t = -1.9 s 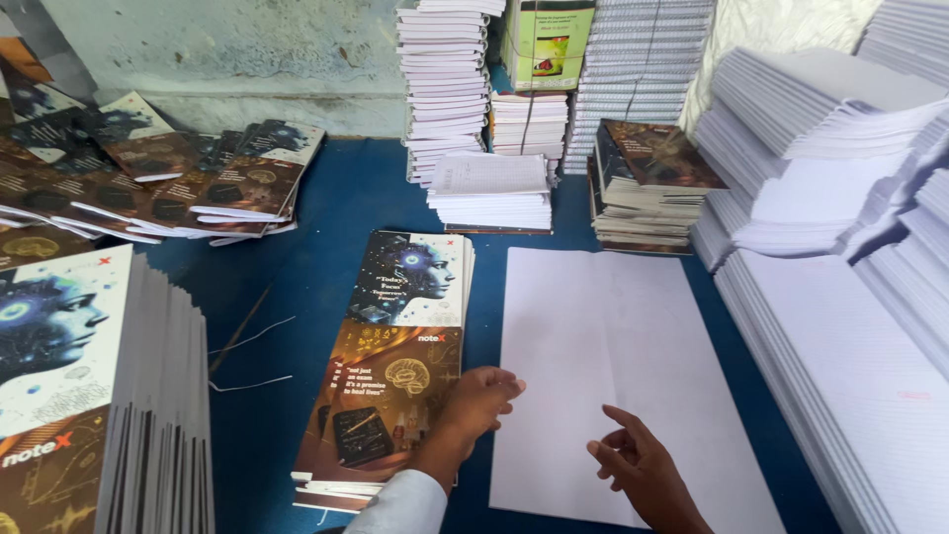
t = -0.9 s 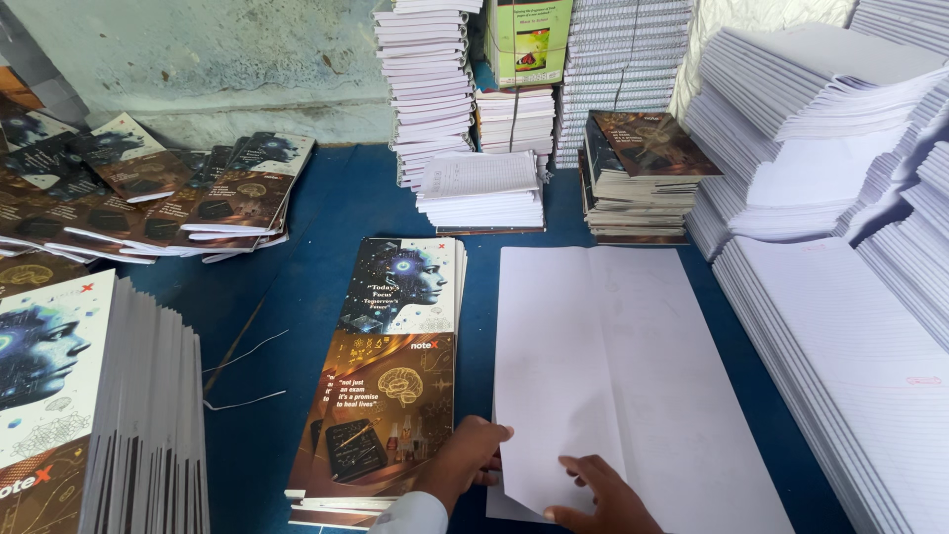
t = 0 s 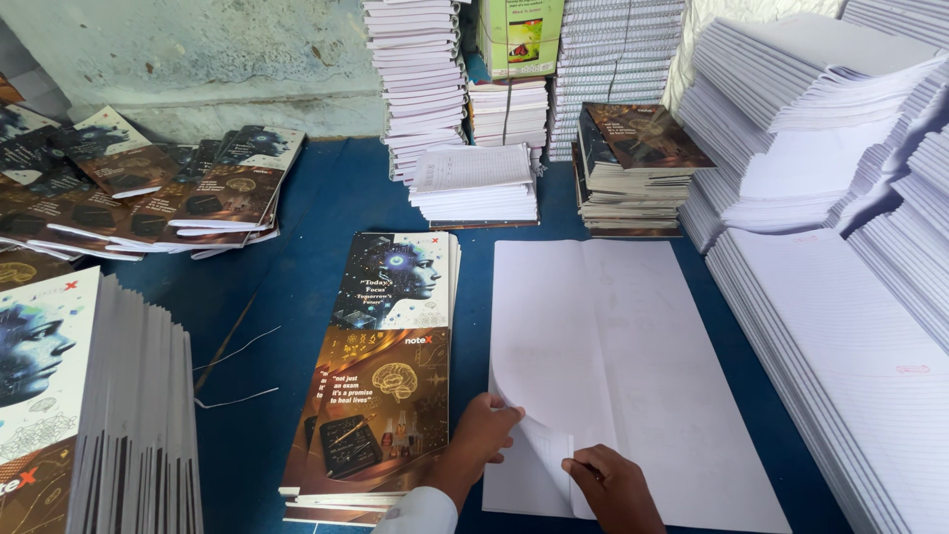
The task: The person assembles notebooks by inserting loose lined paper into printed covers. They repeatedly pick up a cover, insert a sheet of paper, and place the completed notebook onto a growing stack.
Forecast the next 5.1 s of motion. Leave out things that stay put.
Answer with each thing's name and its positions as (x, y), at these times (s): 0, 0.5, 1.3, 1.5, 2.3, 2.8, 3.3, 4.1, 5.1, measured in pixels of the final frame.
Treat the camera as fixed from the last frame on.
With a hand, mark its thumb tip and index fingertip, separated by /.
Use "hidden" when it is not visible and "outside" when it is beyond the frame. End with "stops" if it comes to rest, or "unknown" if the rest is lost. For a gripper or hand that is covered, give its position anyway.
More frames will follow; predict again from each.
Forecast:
white index sheet: (611, 371) (610, 371) (610, 368) (606, 366) (616, 374) (616, 371) (610, 395) (600, 400) (595, 386)
folded lined paper bundle: (851, 353) (851, 353) (851, 353) (851, 353) (851, 353) (894, 366) (885, 379) (864, 396) (843, 372)
left hand: (521, 408)/(501, 405) (520, 401)/(502, 403) (512, 414)/(502, 394) (506, 405)/(499, 389) (515, 418)/(505, 400) (506, 416)/(490, 398) (495, 435)/(481, 431) (473, 436)/(462, 439) (485, 384)/(482, 373)
right hand: (568, 462)/(575, 470) (575, 446)/(584, 466) (599, 433)/(601, 430) (664, 396)/(672, 387) (842, 423)/(853, 405) (843, 421)/(860, 402) (832, 404)/(858, 409) (876, 416)/outside (854, 328)/(858, 315)

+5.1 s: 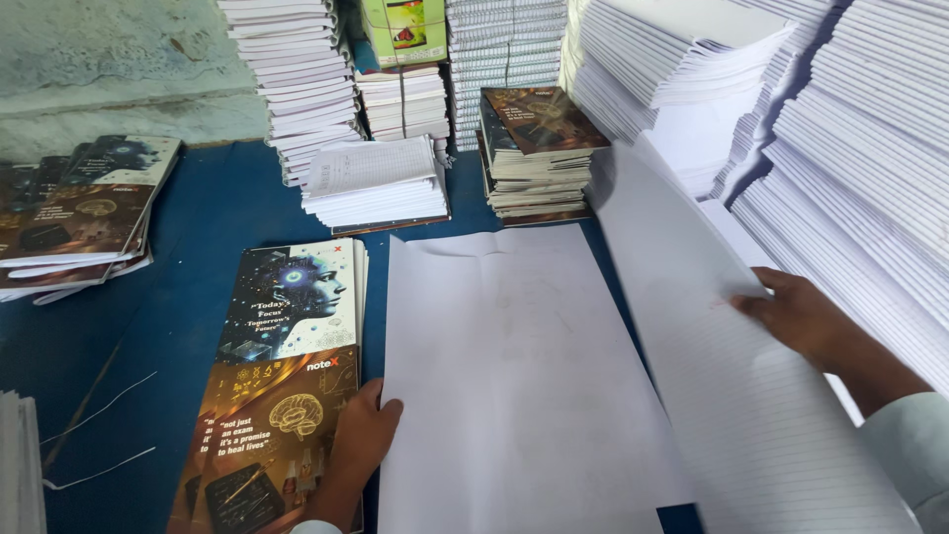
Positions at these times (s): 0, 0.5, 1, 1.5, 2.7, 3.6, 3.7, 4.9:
white index sheet: (507, 389) (454, 386) (434, 390) (440, 374) (524, 381) (531, 288) (533, 292) (567, 280)
folded lined paper bundle: (719, 349) (565, 368) (530, 373) (525, 374) (579, 374) hidden hidden hidden
left hand: (396, 402)/(394, 389) (399, 398)/(389, 368) (396, 395)/(389, 366) (438, 381)/(440, 359) (487, 416)/(482, 402) (435, 320)/(468, 323) (437, 325)/(469, 327) (450, 333)/(473, 318)
right hand: (734, 299)/(738, 285) (607, 351)/(615, 348) (569, 370)/(580, 367) (567, 373)/(577, 371) (569, 395)/(576, 378) (592, 353)/(579, 336) (590, 355)/(579, 334) (626, 359)/(611, 342)

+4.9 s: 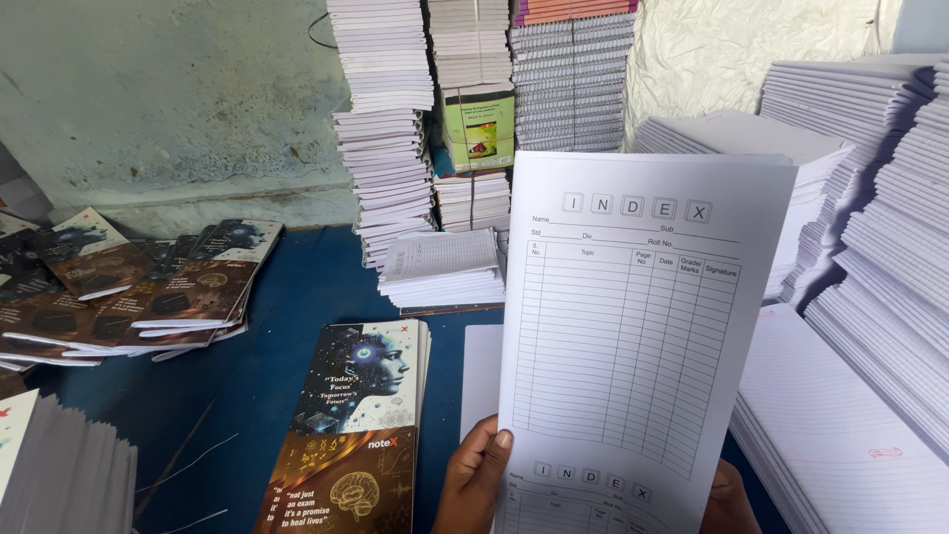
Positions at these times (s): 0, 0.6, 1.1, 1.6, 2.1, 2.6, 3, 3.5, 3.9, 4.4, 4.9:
white index sheet: (620, 383) (619, 387) (611, 389) (595, 399) (615, 402) (588, 401) (588, 406) (600, 408) (619, 409) (638, 416) (617, 430)
printed notebook cover: (348, 445) (348, 445) (348, 445) (348, 445) (348, 445) (348, 445) (348, 445) (342, 451) (378, 438) (486, 433) (504, 439)
left hand: (505, 433)/(527, 418) (505, 432)/(528, 425) (532, 446)/(545, 443) (533, 462)/(538, 445) (536, 474)/(543, 460) (522, 458)/(528, 442) (437, 444)/(426, 442) (408, 508)/(373, 486) (424, 458)/(415, 470) (509, 475)/(500, 475) (530, 486)/(504, 469)
right hand: (684, 469)/(668, 448) (681, 472)/(666, 452) (675, 479)/(663, 459) (650, 471)/(642, 462) (678, 458)/(639, 448) (619, 466)/(626, 462) (621, 458)/(626, 450) (629, 455)/(635, 456) (651, 446)/(654, 445) (672, 440)/(671, 435) (652, 452)/(652, 445)

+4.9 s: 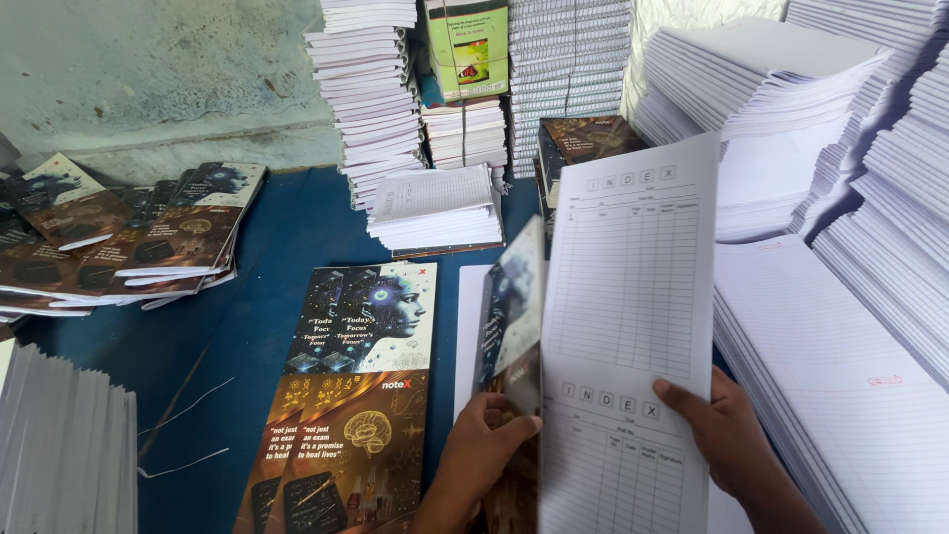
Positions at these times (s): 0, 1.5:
printed notebook cover: (512, 374) (484, 398)

